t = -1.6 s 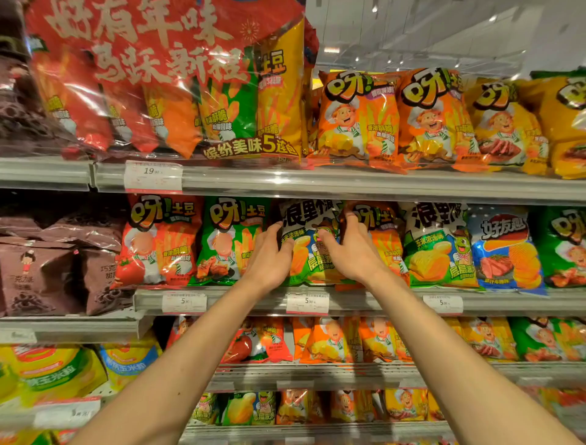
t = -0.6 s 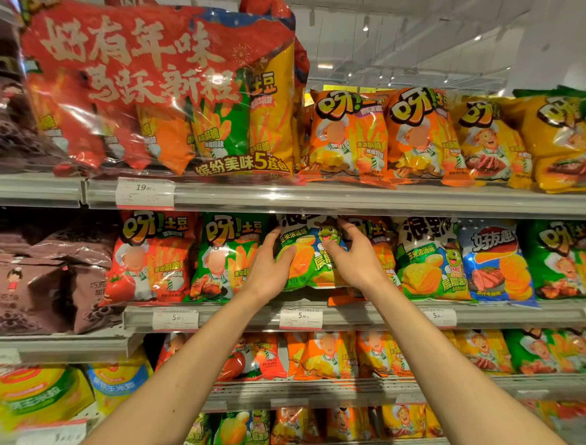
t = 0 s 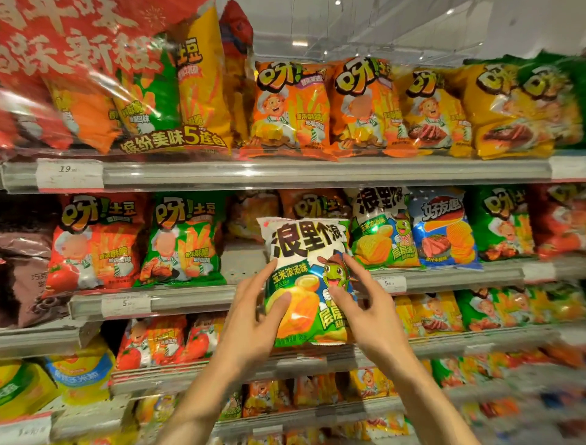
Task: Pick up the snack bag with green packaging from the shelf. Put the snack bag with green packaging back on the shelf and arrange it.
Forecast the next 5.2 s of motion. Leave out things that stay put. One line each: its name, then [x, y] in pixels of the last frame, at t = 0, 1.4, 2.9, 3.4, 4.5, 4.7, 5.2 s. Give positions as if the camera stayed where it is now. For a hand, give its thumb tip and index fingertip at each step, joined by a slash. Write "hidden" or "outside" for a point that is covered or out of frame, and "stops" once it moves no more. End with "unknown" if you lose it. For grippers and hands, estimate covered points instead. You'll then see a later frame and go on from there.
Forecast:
green and white corn chip bag: [307, 281] outside outside outside outside outside outside
left hand: [288, 292]/[278, 257] outside/[572, 231] outside outside outside outside outside
right hand: [330, 281]/[341, 250] outside outside outside outside stops

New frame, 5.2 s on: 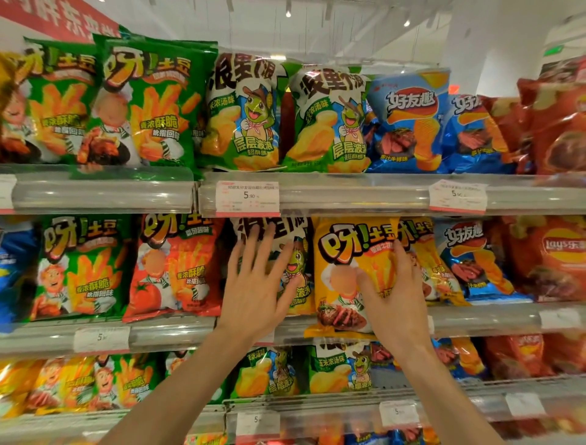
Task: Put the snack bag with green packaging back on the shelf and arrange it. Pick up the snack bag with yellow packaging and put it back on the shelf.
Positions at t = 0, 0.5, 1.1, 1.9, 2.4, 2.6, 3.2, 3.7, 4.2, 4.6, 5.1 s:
green and white corn chip bag: [273, 263] [271, 260] [265, 260] [249, 261] stops
yellow potato stick bag: [357, 276] [360, 278] [360, 279] [301, 309] [82, 348] outside outside outside outside outside outside
left hand: [297, 276]/[286, 243] [295, 273]/[286, 237] [291, 268]/[281, 237] [289, 324]/[256, 270] [52, 377]/[19, 316] outside outside outside outside outside outside
right hand: [359, 269]/[398, 237] [365, 272]/[404, 239] [364, 276]/[402, 241] [308, 314]/[347, 259] [92, 357]/[151, 283] outside/[9, 298] outside outside outside outside outside

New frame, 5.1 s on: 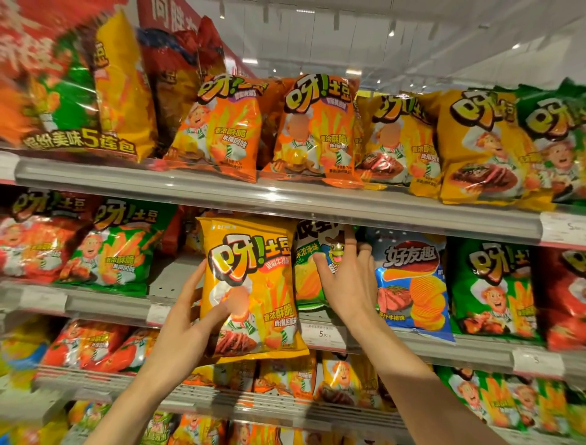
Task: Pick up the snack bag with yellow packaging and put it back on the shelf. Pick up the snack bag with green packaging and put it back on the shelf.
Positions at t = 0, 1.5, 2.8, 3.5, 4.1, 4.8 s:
yellow potato stick bag: [252, 287] [336, 270] [316, 262] [316, 262] hidden hidden
green and white corn chip bag: [322, 263] [436, 313] [372, 331] outside outside outside
left hand: [234, 297]/[211, 254] [320, 269]/[307, 244] [370, 350]/[340, 286] outside/[585, 344] outside outside
right hand: [317, 253]/[347, 239] [449, 307]/[486, 266] [382, 334]/[415, 292] outside outside outside

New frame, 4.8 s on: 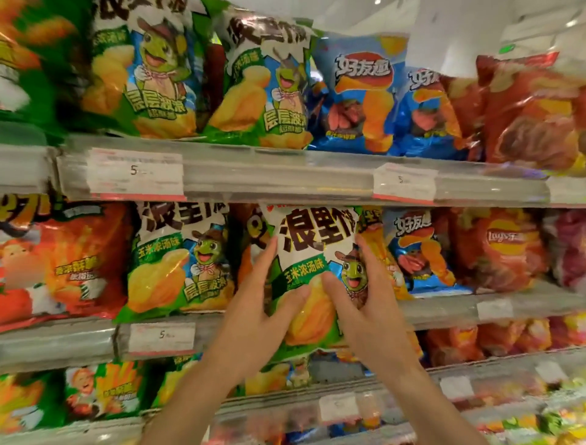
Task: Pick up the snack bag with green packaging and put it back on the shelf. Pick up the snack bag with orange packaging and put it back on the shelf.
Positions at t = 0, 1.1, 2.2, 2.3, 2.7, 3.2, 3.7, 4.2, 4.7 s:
green and white corn chip bag: [316, 277] [395, 264] [378, 270] [358, 269] [291, 257] [286, 257] [287, 259] [328, 242] [328, 242]
orange potato stick bag: [255, 243] [293, 257] [285, 274] [263, 278] [195, 282] [190, 280] [195, 285] [265, 292] [276, 337]
left hand: [311, 287]/[272, 230] [311, 256]/[274, 219] [307, 270]/[266, 216] [287, 277]/[242, 220] [214, 283]/[158, 227] [212, 284]/[160, 230] [210, 289]/[158, 231] [285, 311]/[233, 241] [226, 341]/[217, 310]
right hand: [328, 276]/[358, 230] [407, 257]/[431, 218] [388, 261]/[414, 222] [365, 259]/[391, 220] [295, 245]/[323, 214] [292, 249]/[311, 221] [282, 260]/[293, 224] [280, 263]/[278, 254] [305, 311]/[289, 292]

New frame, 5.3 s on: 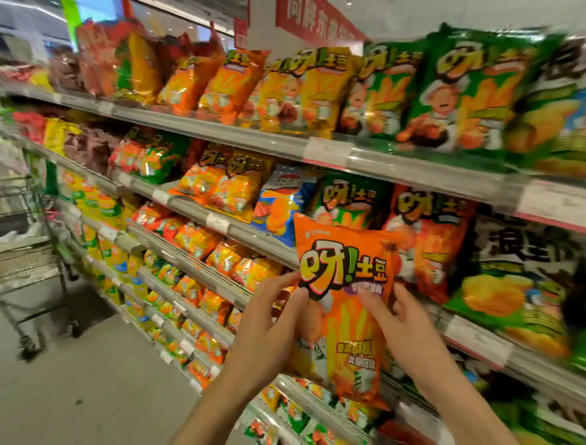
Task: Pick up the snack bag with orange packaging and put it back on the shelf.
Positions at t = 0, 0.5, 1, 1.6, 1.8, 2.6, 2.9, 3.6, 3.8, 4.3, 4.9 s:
orange potato stick bag: [341, 307] [234, 251] [236, 212] [246, 211] [243, 206] [227, 199] [231, 199] [281, 204] [291, 209] [293, 209] [284, 202]
blue ridged chip bag: [284, 202] [284, 202] [284, 202] [284, 202] [284, 202] [275, 200] [277, 198] [295, 223] [300, 223] [295, 221] [268, 210]
left hand: [304, 287]/[307, 272] [194, 230]/[198, 222] [204, 188]/[212, 185] [211, 183]/[222, 178] [211, 182]/[220, 178] [196, 176]/[206, 170] [201, 177]/[209, 171] [255, 173]/[259, 171] [265, 177]/[267, 177] [268, 191]/[266, 187] [242, 199]/[253, 178]
right hand: [362, 288]/[362, 278] [234, 220]/[244, 219] [236, 185]/[245, 188] [232, 185]/[254, 190] [235, 180]/[270, 178] [269, 187]/[303, 188] [274, 177]/[314, 178] [289, 207]/[339, 200] [291, 210]/[344, 203] [287, 208]/[337, 201] [273, 209]/[309, 200]

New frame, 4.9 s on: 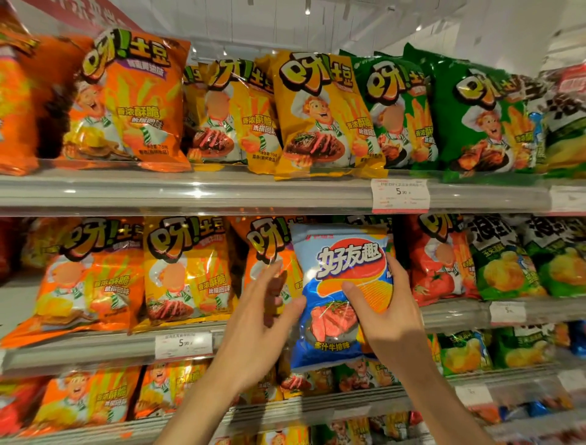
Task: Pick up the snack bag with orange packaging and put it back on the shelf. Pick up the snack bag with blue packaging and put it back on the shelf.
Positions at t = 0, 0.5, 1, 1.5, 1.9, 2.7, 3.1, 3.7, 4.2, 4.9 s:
blue ridged chip bag: [342, 294] [328, 312] [518, 328] outside outside outside outside outside outside outside
yellow potato stick bag: hidden outside outside outside outside outside outside [581, 244] outside outside
left hand: [304, 298]/[284, 254] [318, 331]/[290, 272] [521, 349]/[479, 291] outside outside outside outside outside outside outside
right hand: [347, 288]/[378, 257] [336, 305]/[366, 269] [515, 321]/[520, 277] outside outside outside outside outside outside outside

